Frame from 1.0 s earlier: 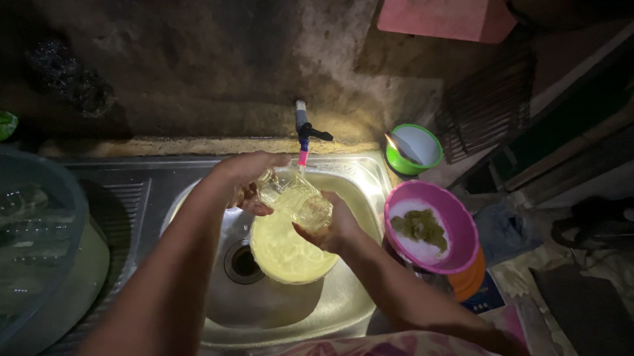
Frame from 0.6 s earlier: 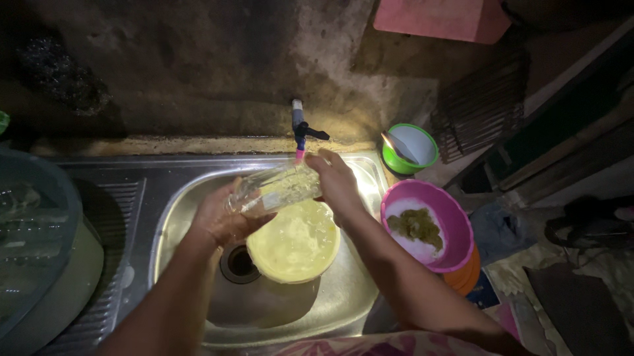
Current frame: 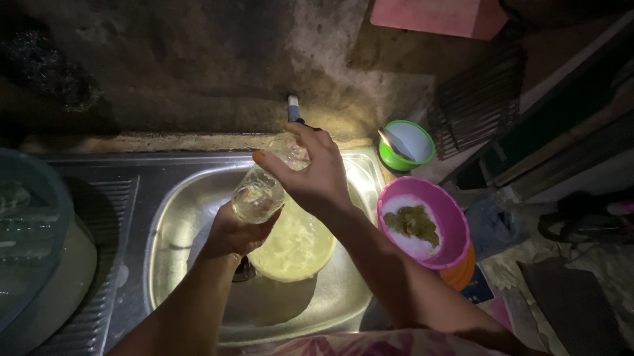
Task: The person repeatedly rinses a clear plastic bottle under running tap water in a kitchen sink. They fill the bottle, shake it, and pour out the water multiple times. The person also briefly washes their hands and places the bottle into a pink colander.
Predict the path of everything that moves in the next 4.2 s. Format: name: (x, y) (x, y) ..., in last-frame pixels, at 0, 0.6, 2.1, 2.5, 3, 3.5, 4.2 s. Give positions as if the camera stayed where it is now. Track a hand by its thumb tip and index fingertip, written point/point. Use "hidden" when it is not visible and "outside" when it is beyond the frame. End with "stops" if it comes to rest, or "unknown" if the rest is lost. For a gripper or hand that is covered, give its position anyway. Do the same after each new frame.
clear plastic bottle: (269, 181) (268, 183) (274, 187) (298, 182) (305, 210) (295, 211) (295, 210)
left hand: (260, 206)/(269, 183) (246, 192)/(267, 190) (247, 193)/(262, 198) (264, 172)/(285, 174) (306, 179)/(301, 182) (304, 182)/(295, 176) (305, 179)/(295, 174)
right hand: (260, 161)/(288, 126) (255, 166)/(285, 130) (289, 162)/(302, 164) (315, 164)/(333, 167) (308, 221)/(310, 211) (305, 230)/(306, 211) (305, 227)/(305, 209)

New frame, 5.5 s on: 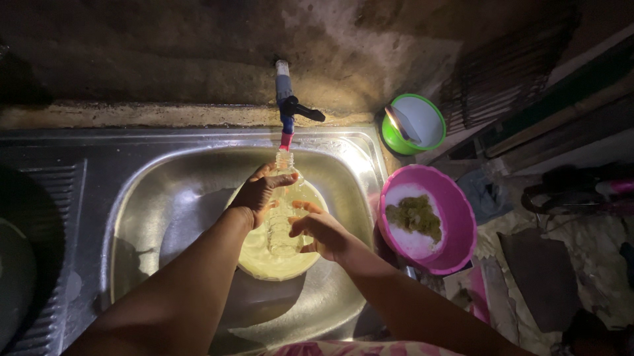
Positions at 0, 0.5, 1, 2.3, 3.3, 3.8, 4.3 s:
clear plastic bottle: (282, 210) (282, 210) (282, 210) (290, 203) (267, 204) (242, 195) (243, 255)
left hand: (294, 176)/(279, 164) (294, 176)/(280, 164) (294, 176)/(281, 163) (257, 141)/(256, 157) (211, 147)/(241, 155) (178, 142)/(179, 151) (247, 188)/(271, 214)
right hand: (292, 232)/(292, 204) (293, 233)/(292, 204) (293, 233)/(293, 204) (326, 194)/(305, 191) (309, 194)/(290, 196) (297, 195)/(278, 192) (294, 193)/(276, 204)

